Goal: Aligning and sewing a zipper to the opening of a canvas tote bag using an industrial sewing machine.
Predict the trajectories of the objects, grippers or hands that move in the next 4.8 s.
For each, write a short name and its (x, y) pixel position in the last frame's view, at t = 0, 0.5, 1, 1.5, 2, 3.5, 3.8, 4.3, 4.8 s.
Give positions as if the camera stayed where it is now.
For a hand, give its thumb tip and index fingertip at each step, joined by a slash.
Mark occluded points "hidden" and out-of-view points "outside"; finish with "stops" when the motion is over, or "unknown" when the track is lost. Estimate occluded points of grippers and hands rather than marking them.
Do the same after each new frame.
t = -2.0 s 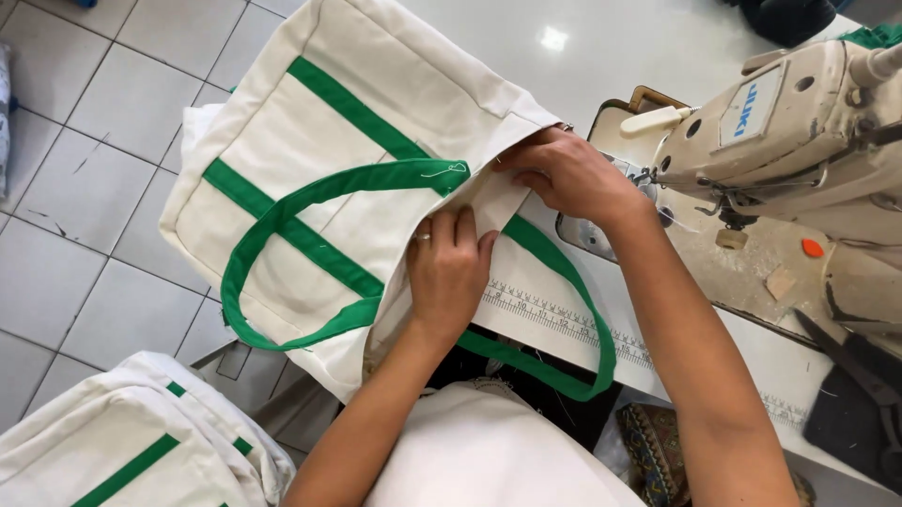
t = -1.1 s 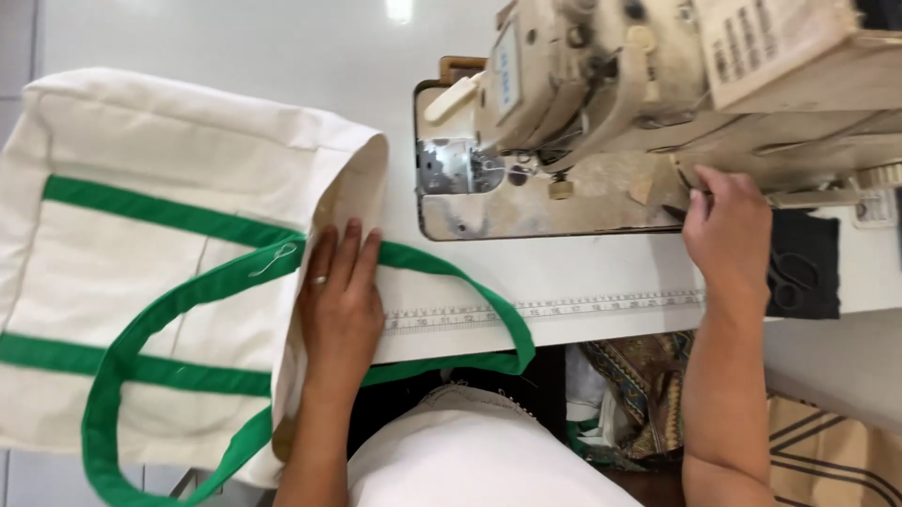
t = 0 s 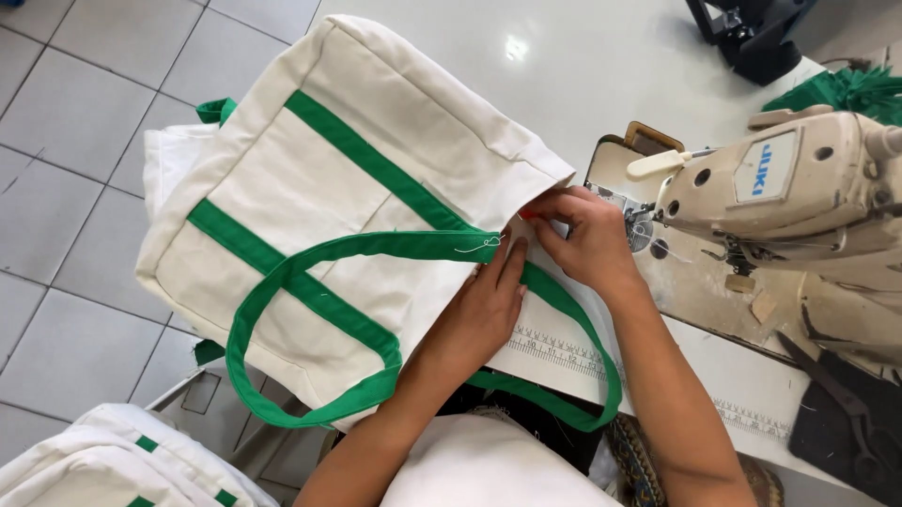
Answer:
white canvas tote bag with green handles: (345, 218) (346, 217) (359, 220) (366, 232) (366, 226) (371, 222) stops
left hand: (531, 283)/(535, 239) (532, 287)/(540, 244) (508, 266)/(505, 243) (517, 261)/(493, 235) (512, 253)/(506, 241) (494, 245)/(493, 232) (497, 247)/(501, 230) (487, 247)/(487, 232) (487, 268)/(474, 273)
right hand: (530, 217)/(529, 207) (521, 225)/(520, 221) (587, 191)/(567, 211) (535, 211)/(520, 210) (525, 205)/(521, 198) (512, 203)/(535, 195) (514, 198)/(533, 195) (515, 198)/(527, 199) (514, 199)/(537, 195)

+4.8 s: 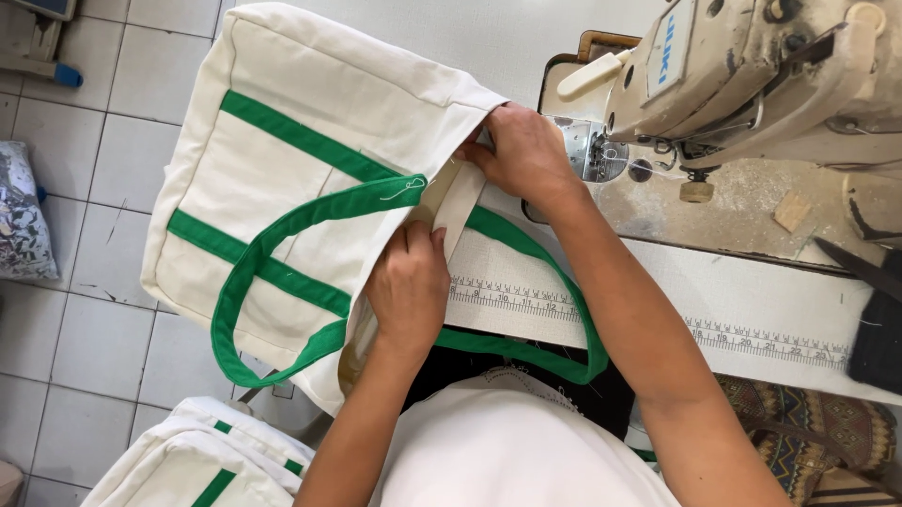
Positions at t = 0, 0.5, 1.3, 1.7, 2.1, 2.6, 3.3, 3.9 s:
white canvas tote bag with green handles: (313, 204) (314, 204) (320, 197) (378, 222) (377, 233) (417, 218) (459, 262) (462, 252)
left hand: (435, 230)/(422, 237) (431, 232)/(451, 194) (461, 232)/(472, 196) (516, 229)/(520, 202) (520, 240)/(524, 202) (557, 225)/(599, 128) (598, 252)/(607, 115) (601, 245)/(609, 121)
right hand: (458, 152)/(486, 143) (461, 151)/(486, 141) (494, 186)/(490, 152) (817, 266)/(818, 265) outside outside (850, 275)/(845, 274) (613, 179)/(624, 166)

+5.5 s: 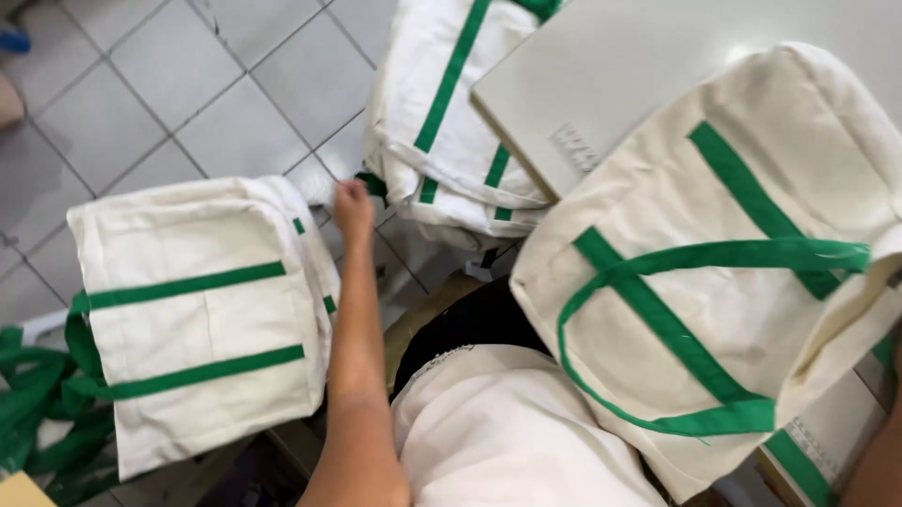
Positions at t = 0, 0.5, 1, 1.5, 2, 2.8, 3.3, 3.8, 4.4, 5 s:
green zipper strip: hidden (394, 194) (347, 69) (879, 419) outside outside outside outside outside outside
green zipper strip: hidden hidden (361, 22) outside outside outside outside outside outside outside
left hand: (341, 176)/(346, 178) (396, 192)/(388, 194) (289, 51)/(264, 34) (790, 456)/(759, 415) outside outside outside outside outside outside

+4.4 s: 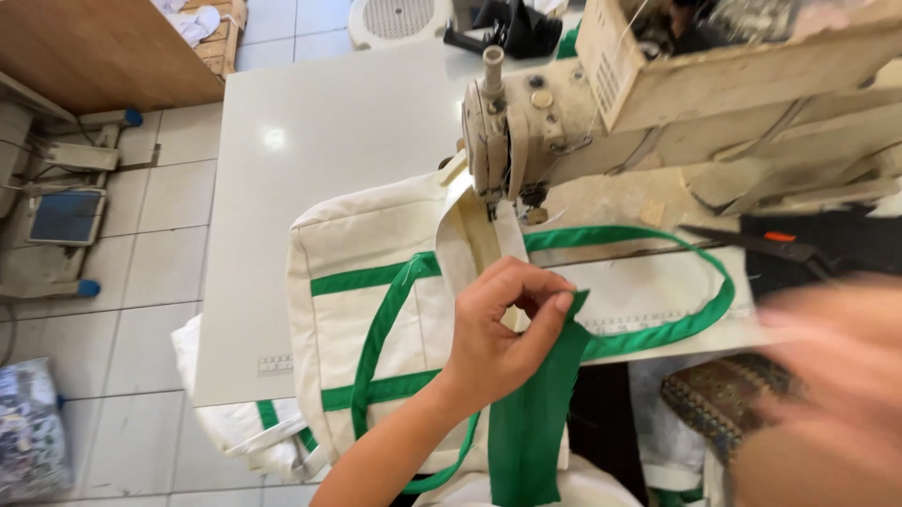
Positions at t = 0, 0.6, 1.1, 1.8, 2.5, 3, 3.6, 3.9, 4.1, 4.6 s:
white canvas tote bag with green handles: (409, 324) (409, 324) (409, 324) (409, 324) (409, 324) (406, 315) (401, 306) (392, 306) stops
green zipper strip: (533, 406) (686, 411) (666, 393) (636, 365) (532, 335) (517, 331) (511, 312) (505, 310) stops
green zipper strip: (552, 406) (597, 354) (700, 266) (661, 206) stops
left hand: (562, 292)/(565, 290) (578, 248)/(576, 257) (610, 180)/(613, 184) (631, 416)/(643, 349) (474, 263)/(470, 248) (499, 286)/(486, 243) (494, 296)/(481, 240) (493, 292)/(483, 236) (493, 289)/(484, 236) (493, 277)/(483, 226)
right hand: (595, 315)/(598, 277) (807, 426)/(781, 414) unknown

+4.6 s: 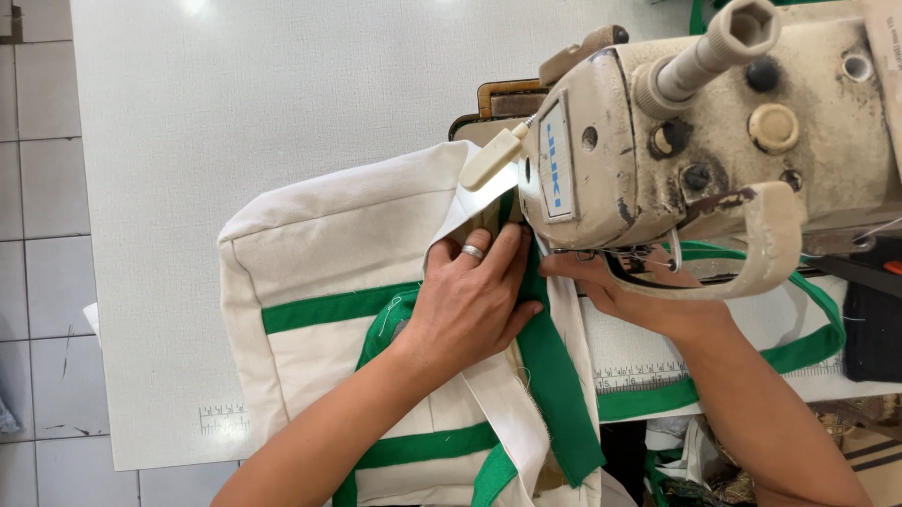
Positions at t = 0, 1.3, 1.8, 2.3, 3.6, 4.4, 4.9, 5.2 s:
white canvas tote bag with green handles: (388, 338) (386, 339) (387, 335) (390, 334) (392, 334) (416, 338) (388, 270) (399, 266)
left hand: (531, 306)/(522, 234) (534, 299)/(525, 247) (530, 299)/(519, 241) (537, 304)/(525, 243) (531, 300)/(531, 241) (533, 303)/(540, 249) (524, 295)/(537, 237) (522, 294)/(536, 240)
right hand: (551, 269)/(535, 255) (544, 263)/(522, 242) (545, 266)/(520, 241) (546, 272)/(519, 243) (557, 286)/(531, 258) outside outside outside

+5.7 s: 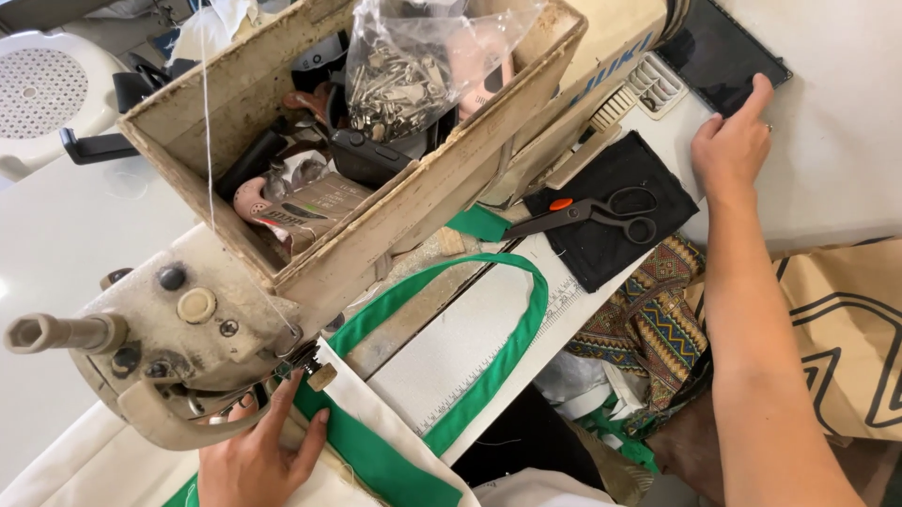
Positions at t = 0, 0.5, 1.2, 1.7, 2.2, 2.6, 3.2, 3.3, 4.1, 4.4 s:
white canvas tote bag with green handles: (197, 465) (193, 485) outside outside outside outside outside outside outside outside
green zipper strip: (369, 453) (366, 454) (381, 463) (359, 462) (339, 457) (300, 460) (320, 442) (322, 438) (305, 458) (302, 446)
left hand: (321, 411)/(298, 371) (318, 413)/(293, 368) (323, 417)/(294, 374) (335, 455)/(312, 425) outside outside outside outside outside outside
right hand: (720, 122)/(759, 82) (712, 145)/(709, 131) (712, 91)/(732, 34) (460, 421)/(440, 419) (393, 459)/(363, 476) (400, 484)/(382, 490) (394, 478)/(379, 485) (394, 476)/(386, 481) (352, 460)/(352, 478) (363, 473)/(369, 467)

